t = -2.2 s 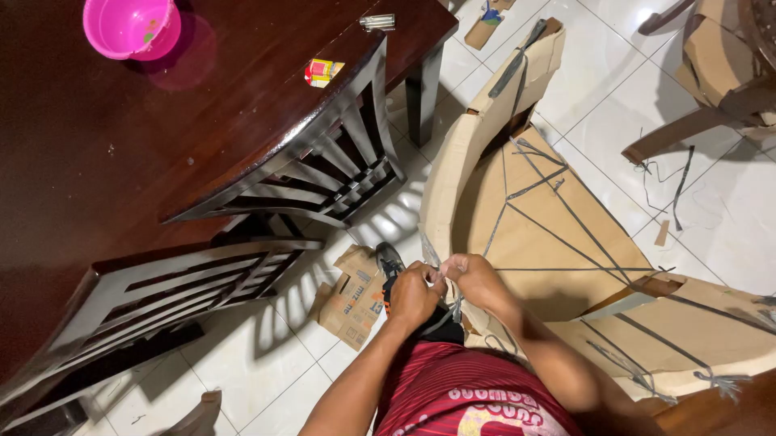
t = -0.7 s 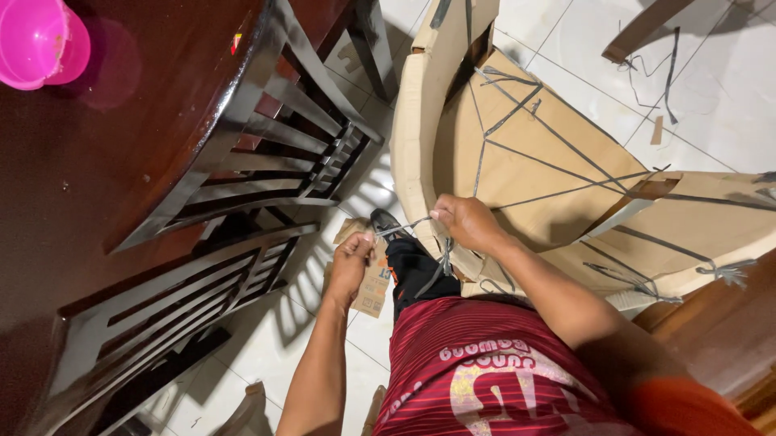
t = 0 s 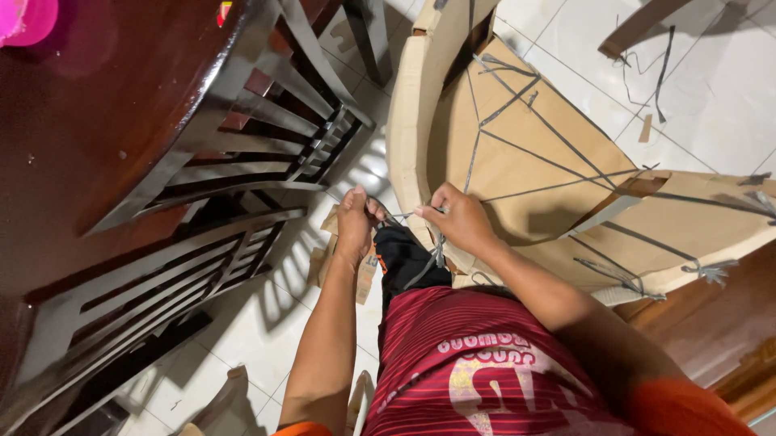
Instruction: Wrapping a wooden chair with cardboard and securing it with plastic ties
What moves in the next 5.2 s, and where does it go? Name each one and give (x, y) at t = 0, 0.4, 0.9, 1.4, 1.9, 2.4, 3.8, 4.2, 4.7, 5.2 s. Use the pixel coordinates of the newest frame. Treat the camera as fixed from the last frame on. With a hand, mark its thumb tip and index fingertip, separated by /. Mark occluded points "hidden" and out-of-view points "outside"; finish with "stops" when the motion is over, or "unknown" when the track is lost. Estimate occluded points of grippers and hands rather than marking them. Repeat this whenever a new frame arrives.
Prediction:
grey plastic tie strip: (405, 214) (409, 217) (410, 214) (415, 208) (431, 208) (425, 204) (416, 199) (422, 202) (417, 206) (414, 209)
left hand: (358, 187)/(368, 198) (342, 226)/(346, 229) (396, 215)/(401, 208) (403, 200)/(415, 205) (426, 199)/(424, 197) (425, 214)/(427, 220) (416, 197)/(416, 206) (416, 219)/(408, 186) (415, 217)/(404, 190) (410, 219)/(413, 215)
right hand: (418, 213)/(435, 206) (419, 209)/(432, 211) (420, 209)/(430, 208) (429, 207)/(429, 210) (446, 212)/(441, 216) (426, 195)/(430, 198) (420, 209)/(419, 202) (423, 202)/(426, 198) (422, 215)/(420, 209) (422, 209)/(420, 206)

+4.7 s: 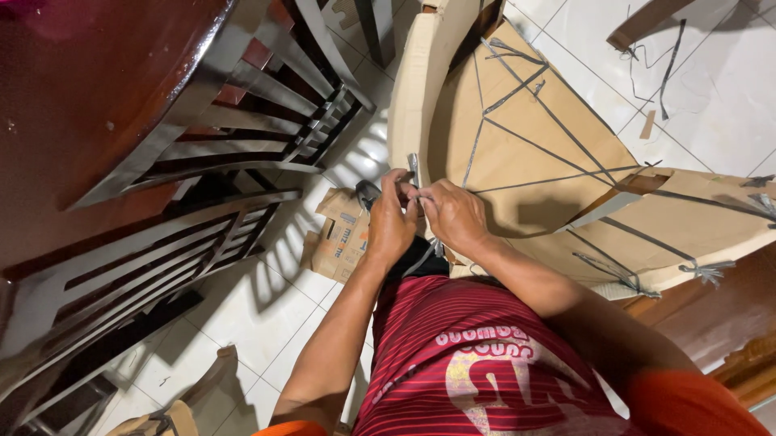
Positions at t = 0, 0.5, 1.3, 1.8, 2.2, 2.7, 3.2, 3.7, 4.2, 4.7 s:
left hand: (415, 203)/(405, 174) (410, 205)/(413, 201) (414, 214)/(412, 214) (410, 215)/(405, 218) (406, 214)/(403, 217) (357, 298)/(350, 299) (363, 251)/(364, 250) (382, 263)/(374, 266) (366, 266)/(363, 265) (488, 322)/(486, 315)
right hand: (422, 201)/(420, 195) (422, 195)/(420, 192) (426, 200)/(427, 196) (436, 194)/(438, 195) (442, 198)/(444, 199) (519, 253)/(516, 250) (525, 271)/(515, 257) (498, 351)/(496, 337) (581, 418)/(576, 406) outside

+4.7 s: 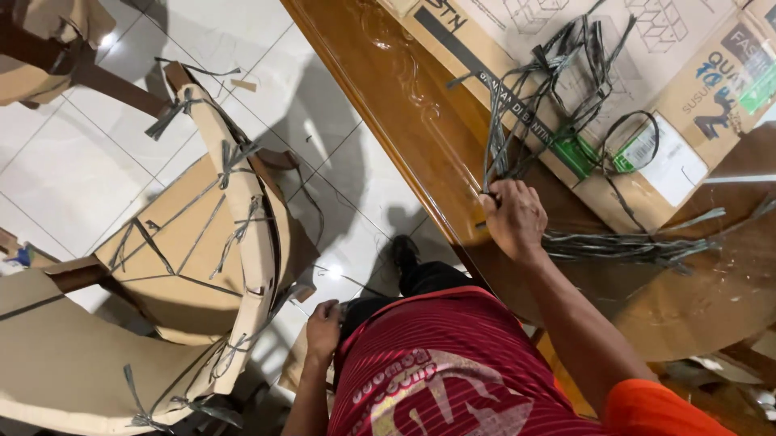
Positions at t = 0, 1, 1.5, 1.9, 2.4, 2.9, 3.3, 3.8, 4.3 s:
grey plastic tie strip: hidden hidden hidden (446, 169) (459, 219) (373, 215) (253, 259) (290, 311) (215, 423)
bundle of grey plastic ties: (503, 176) (507, 192) (507, 193) (512, 186) (501, 167) stops
left hand: (337, 306)/(338, 302) (470, 204)/(469, 202) (468, 223)/(466, 219) (458, 222)/(457, 222) (455, 224)/(445, 200) (260, 209)/(293, 211) (197, 267)/(206, 262) (295, 316)/(310, 284) outside/(203, 430)
right hand: (486, 199)/(493, 192) (474, 222)/(469, 206) (480, 214)/(483, 208) (511, 198)/(501, 200) (470, 229)/(463, 226) (483, 228)/(486, 219) (529, 213)/(530, 188) (337, 319)/(321, 285) (329, 303)/(349, 301)

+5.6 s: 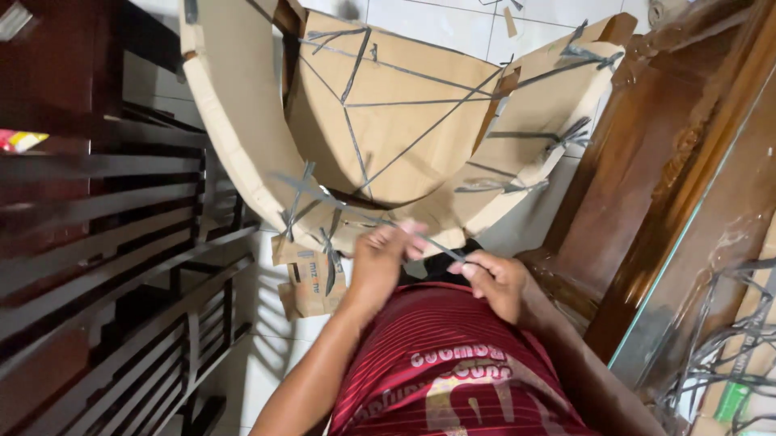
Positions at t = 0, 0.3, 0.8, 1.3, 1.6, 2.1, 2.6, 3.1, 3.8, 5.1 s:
grey plastic tie strip: (394, 223) (431, 178) (465, 200) (460, 223) (447, 234) (465, 246) (423, 256) (449, 239) (486, 229) (523, 237)
left hand: (409, 227)/(423, 228) (408, 159)/(416, 163) (470, 185)/(466, 201) (461, 196)/(446, 199) (457, 188)/(445, 200) (524, 176)/(495, 194) (459, 217)/(447, 215) (451, 214)/(440, 203) (488, 224)/(489, 220) (500, 245)/(512, 231)
right hand: (464, 269)/(457, 272) (512, 243)/(503, 254) (496, 230)/(499, 248) (490, 252)/(490, 269) (496, 254)/(487, 264) (479, 246)/(486, 231) (465, 231)/(455, 232) (471, 252)/(478, 263) (482, 242)/(481, 251) (530, 247)/(528, 263)

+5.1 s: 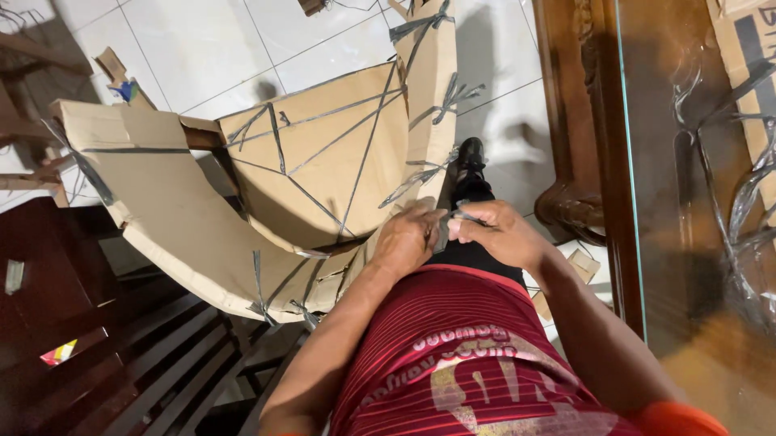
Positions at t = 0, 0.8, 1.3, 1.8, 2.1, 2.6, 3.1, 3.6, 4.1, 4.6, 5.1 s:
grey plastic tie strip: (449, 216) (436, 200) (440, 203) (432, 216) (434, 222) (434, 211) (433, 211) (431, 210) (423, 194) (425, 215) (422, 213)
left hand: (440, 231)/(446, 212) (441, 220)/(427, 233) (442, 216)/(432, 221) (437, 226)/(426, 208) (429, 210)/(426, 196) (437, 239)/(427, 229) (435, 203)/(425, 214) (430, 200)/(422, 215) (423, 193)/(415, 179) (426, 233)/(419, 221) (406, 226)/(399, 239)
right hand: (448, 227)/(455, 241) (429, 207)/(422, 198) (441, 199)/(434, 203) (436, 219)/(436, 220) (439, 226)/(443, 234) (438, 214)/(442, 220) (449, 217)/(442, 208) (432, 220)/(437, 194) (432, 220)/(437, 226) (427, 219)/(422, 222) (440, 207)/(445, 206)

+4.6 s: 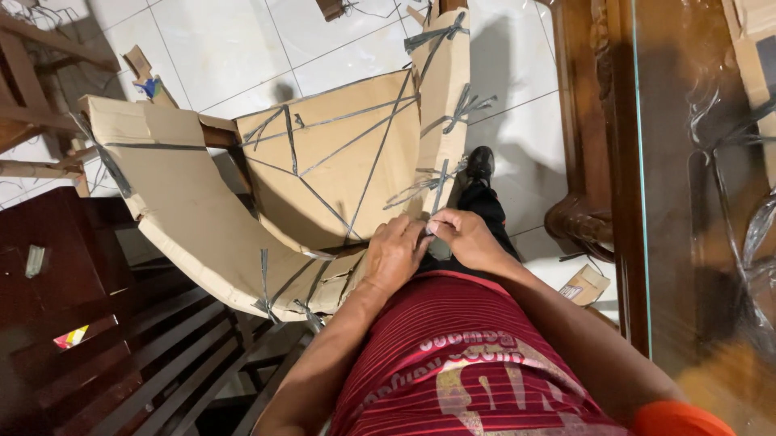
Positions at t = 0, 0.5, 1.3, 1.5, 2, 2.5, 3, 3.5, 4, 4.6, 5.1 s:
left hand: (430, 239)/(424, 227) (411, 231)/(404, 243) (431, 217)/(435, 222) (438, 221)/(444, 214) (442, 230)/(451, 220) (436, 215)/(440, 226) (434, 212)/(437, 220) (433, 223)/(427, 206) (434, 232)/(433, 204) (428, 229)/(427, 206) (429, 223)/(430, 218)
right hand: (432, 225)/(428, 228) (446, 214)/(451, 213) (450, 218)/(449, 222) (454, 222)/(451, 228) (458, 235)/(450, 241) (458, 213)/(453, 199) (447, 218)/(447, 213) (443, 219)/(440, 215) (442, 220)/(438, 217) (437, 224)/(443, 225) (437, 225)/(432, 224)

